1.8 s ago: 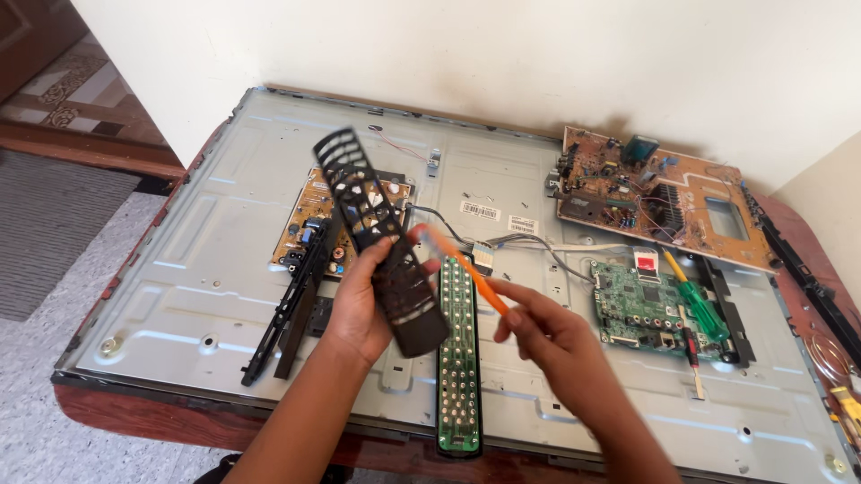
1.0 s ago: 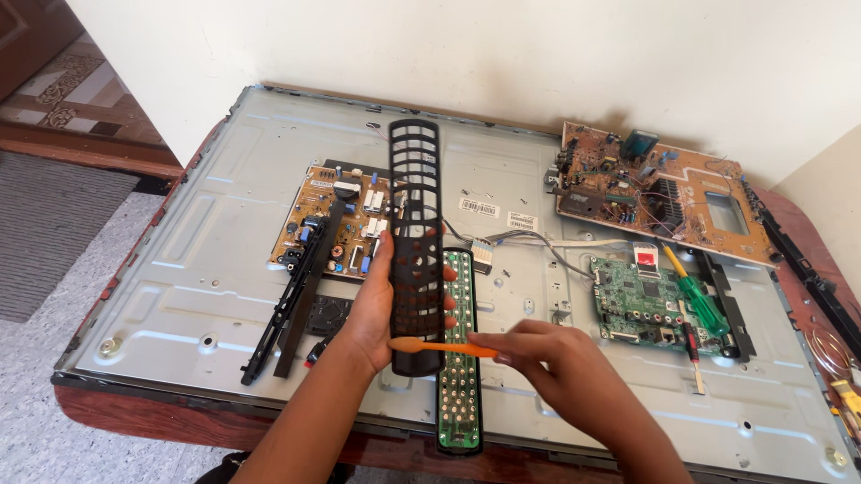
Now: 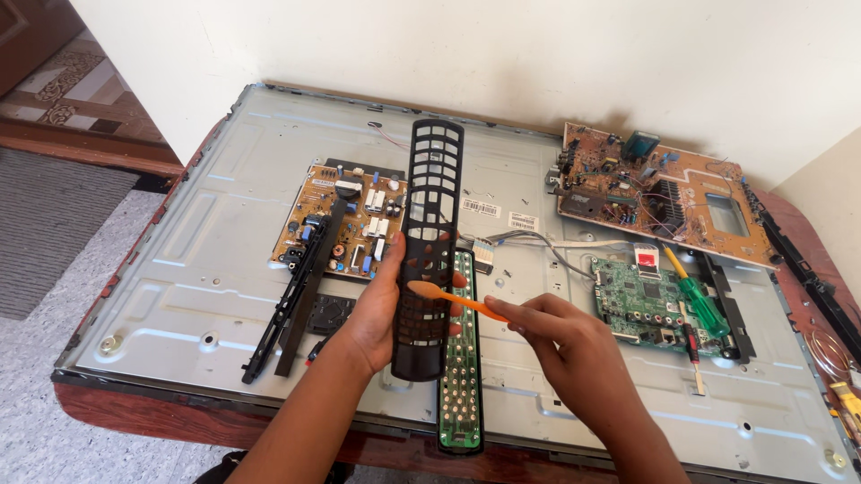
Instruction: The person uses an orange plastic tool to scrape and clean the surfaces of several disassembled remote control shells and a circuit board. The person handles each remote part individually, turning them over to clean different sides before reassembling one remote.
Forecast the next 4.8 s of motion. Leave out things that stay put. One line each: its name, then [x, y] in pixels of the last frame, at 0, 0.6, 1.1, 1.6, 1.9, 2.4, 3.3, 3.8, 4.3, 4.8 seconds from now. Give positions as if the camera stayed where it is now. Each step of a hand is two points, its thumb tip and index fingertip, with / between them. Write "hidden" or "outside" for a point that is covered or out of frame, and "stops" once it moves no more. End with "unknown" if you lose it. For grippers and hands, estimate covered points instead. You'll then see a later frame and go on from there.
black remote front shell with button holes: [428, 250] [452, 264] [426, 251] [395, 243] [419, 259] [424, 258] [427, 264] [417, 255] [419, 258] [382, 242]
orange toothbrush: [476, 307] [510, 265] [478, 314] [413, 342] [413, 332] [427, 310] [426, 312] [423, 312] [430, 304] [419, 318]
left hand: [393, 233]/[450, 241] [420, 247]/[474, 265] [390, 241]/[446, 239] [359, 235]/[427, 251] [382, 247]/[439, 260] [384, 247]/[448, 263] [392, 253]/[441, 254] [382, 245]/[442, 263] [384, 250]/[438, 260] [350, 235]/[416, 257]
right hand: [522, 325]/[492, 298] [549, 301]/[523, 263] [518, 334]/[492, 311] [446, 430]/[434, 345] [438, 421]/[431, 335] [454, 395]/[450, 318] [449, 397]/[446, 321] [434, 390]/[442, 320] [450, 384]/[451, 313] [431, 400]/[440, 326]

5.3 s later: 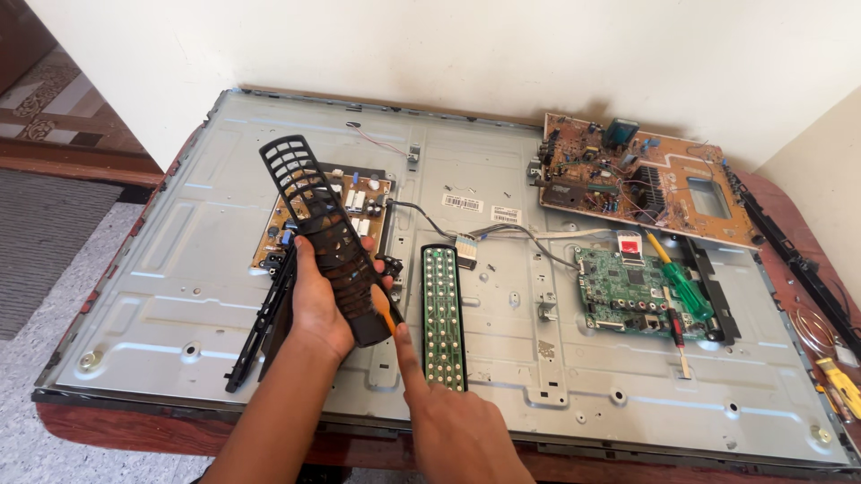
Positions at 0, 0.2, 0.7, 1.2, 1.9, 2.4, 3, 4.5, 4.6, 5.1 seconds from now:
black remote front shell with button holes: [331, 241] [372, 245] [343, 236] [373, 244] [442, 266] [454, 276] [442, 276] [463, 283] [447, 276] [459, 284]
orange toothbrush: [391, 323] [414, 302] [393, 318] [407, 303] [477, 250] [577, 252] [512, 235] [511, 234] [477, 244] [511, 230]
left hand: [295, 237]/[371, 241] [339, 236]/[412, 257] [305, 232]/[380, 244] [340, 236]/[413, 254] [413, 255]/[462, 268] [425, 262]/[470, 281] [413, 263]/[461, 273] [436, 274]/[472, 295] [423, 260]/[463, 295] [429, 267]/[471, 288]
right hand: [420, 405]/[414, 329] [446, 387]/[436, 306] [414, 397]/[414, 323] [438, 375]/[421, 300] [481, 299]/[493, 233] [587, 246]/[566, 227] [517, 272]/[521, 229] [503, 282]/[527, 222] [479, 294]/[491, 235] [504, 280]/[525, 218]

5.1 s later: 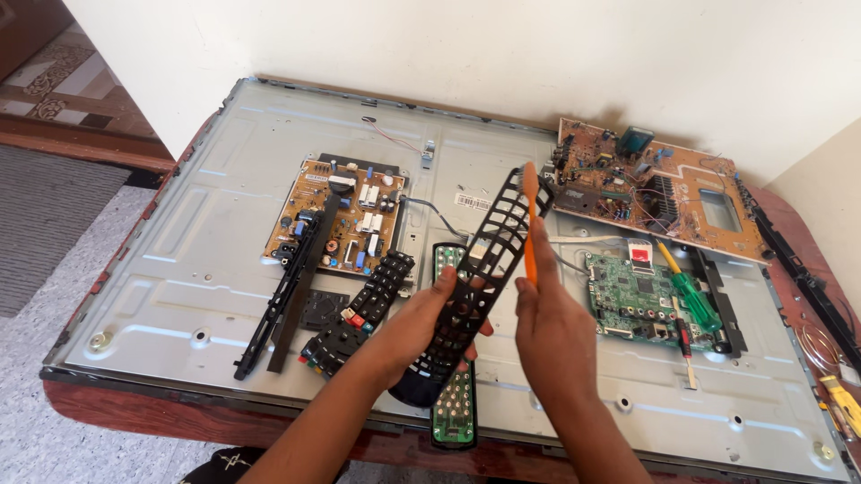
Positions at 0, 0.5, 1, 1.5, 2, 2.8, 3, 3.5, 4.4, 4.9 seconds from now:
black remote front shell with button holes: [474, 285] [452, 267] [439, 262] [461, 275] [468, 283] [465, 281] [461, 276] [448, 265] [469, 277] [455, 271]
orange toothbrush: [530, 234] [489, 248] [476, 253] [522, 239] [533, 239] [500, 245] [489, 251] [463, 254] [535, 233] [494, 247]
left hand: [445, 266]/[484, 290] [423, 252]/[469, 265] [408, 246]/[454, 255] [433, 255]/[479, 284] [441, 265]/[484, 282] [442, 263]/[481, 289] [439, 267]/[473, 281] [427, 253]/[464, 295] [440, 266]/[482, 280] [429, 254]/[475, 287]
right hand: [519, 283]/[545, 222] [492, 307]/[501, 244] [480, 309]/[487, 243] [512, 293]/[535, 231] [521, 293]/[549, 233] [497, 301]/[517, 240] [487, 303]/[504, 241] [468, 314]/[477, 254] [523, 283]/[549, 223] [489, 301]/[509, 238]

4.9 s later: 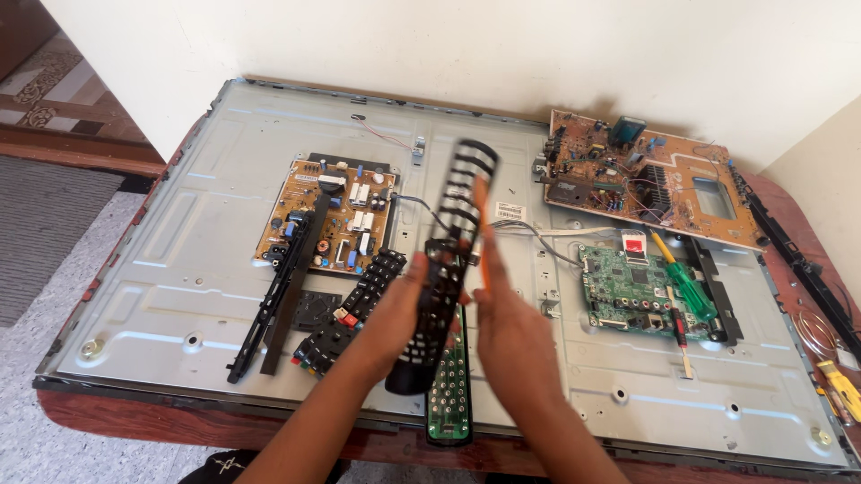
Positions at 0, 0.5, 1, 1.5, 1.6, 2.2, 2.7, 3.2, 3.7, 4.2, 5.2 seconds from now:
black remote front shell with button holes: [444, 266] [436, 264] [431, 263] [436, 262] [425, 258] [424, 253] [424, 253] [427, 258] [424, 254] [434, 265] [420, 260]
orange toothbrush: [483, 241] [463, 253] [458, 256] [464, 252] [450, 259] [431, 268] [489, 263] [484, 269] [494, 265] [482, 276] [473, 276]
left hand: [417, 250]/[465, 281] [411, 245]/[457, 274] [404, 248]/[450, 266] [406, 250]/[450, 259] [395, 242]/[445, 259] [400, 243]/[448, 268] [390, 236]/[440, 242] [396, 237]/[447, 250] [391, 234]/[444, 252] [401, 243]/[449, 265] [384, 238]/[444, 255]
right hand: [479, 295]/[497, 231] [464, 310]/[476, 242] [465, 323]/[467, 245] [469, 313]/[478, 244] [459, 321]/[464, 247] [439, 334]/[443, 257] [518, 293]/[496, 247] [505, 283]/[489, 251] [518, 278]/[506, 255] [505, 289]/[498, 273] [502, 299]/[491, 266]

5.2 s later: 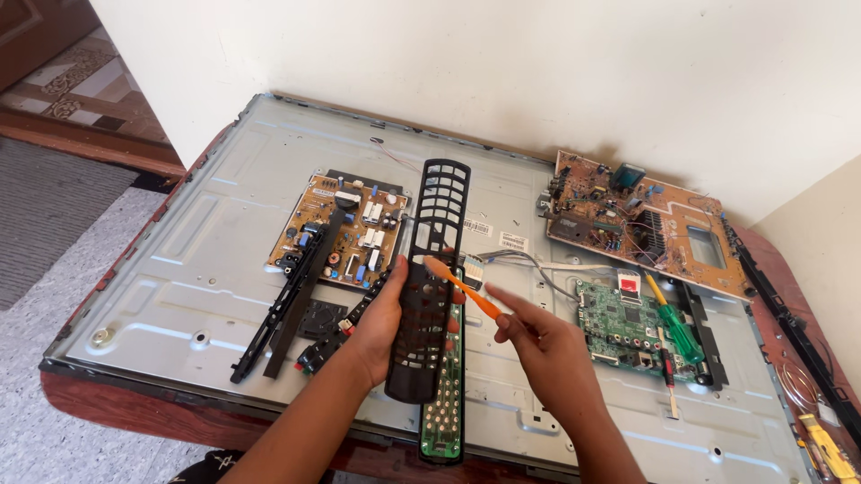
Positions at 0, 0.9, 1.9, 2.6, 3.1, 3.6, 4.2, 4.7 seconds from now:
black remote front shell with button holes: [428, 280] [429, 285] [388, 249] [336, 237] [344, 242] [353, 239] [417, 270] [432, 280]
orange toothbrush: [478, 298] [471, 298] [518, 301] [490, 303] stops
black rubber remote keypad: [350, 320] [350, 320] [350, 320] [350, 320] [350, 320] [388, 288] [471, 291] [481, 318]
left hand: [397, 255]/[451, 277] [403, 258]/[452, 278] [370, 233]/[410, 259] [326, 223]/[349, 242] [308, 216]/[371, 219] [311, 212]/[383, 213] [381, 241]/[447, 259] [392, 250]/[471, 284]
right hand: [502, 324]/[494, 291] [503, 328]/[482, 292] [534, 333]/[524, 295] [484, 333]/[483, 310] [359, 370]/[352, 364] [406, 321]/[393, 294] [518, 293]/[509, 261] [497, 301]/[462, 293]

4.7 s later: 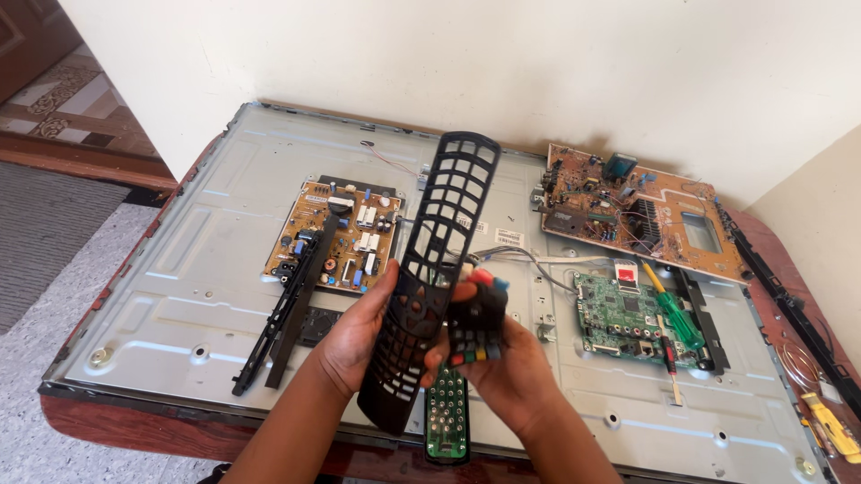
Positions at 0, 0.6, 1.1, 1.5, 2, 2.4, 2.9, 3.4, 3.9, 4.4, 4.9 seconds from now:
black remote front shell with button holes: [428, 282] [477, 322] [480, 306] [516, 333] [504, 336] [497, 355] [488, 375] [471, 391] [465, 395] [474, 398] [450, 386]
black rubber remote keypad: [476, 320] [556, 333] [553, 343] [498, 354] [493, 351] [493, 360] [482, 380] [470, 401] [456, 406] [463, 408] [442, 392]
left hand: [386, 255]/[467, 284] [438, 298]/[493, 332] [457, 300]/[494, 301] [479, 329]/[522, 316] [463, 311]/[524, 339] [499, 341]/[518, 328] [504, 276]/[504, 264] [477, 289]/[467, 268] [459, 280]/[449, 273] [476, 288]/[486, 276] [454, 272]/[462, 262]
right hand: [494, 299]/[459, 293] [614, 277]/[599, 253] [589, 265]/[575, 264] [556, 274]/[567, 264] [536, 279]/[552, 257] [546, 278]/[553, 253] [532, 295]/[548, 253] [509, 298]/[519, 272] [506, 292]/[510, 269] [508, 294]/[513, 263] [476, 299]/[465, 282]

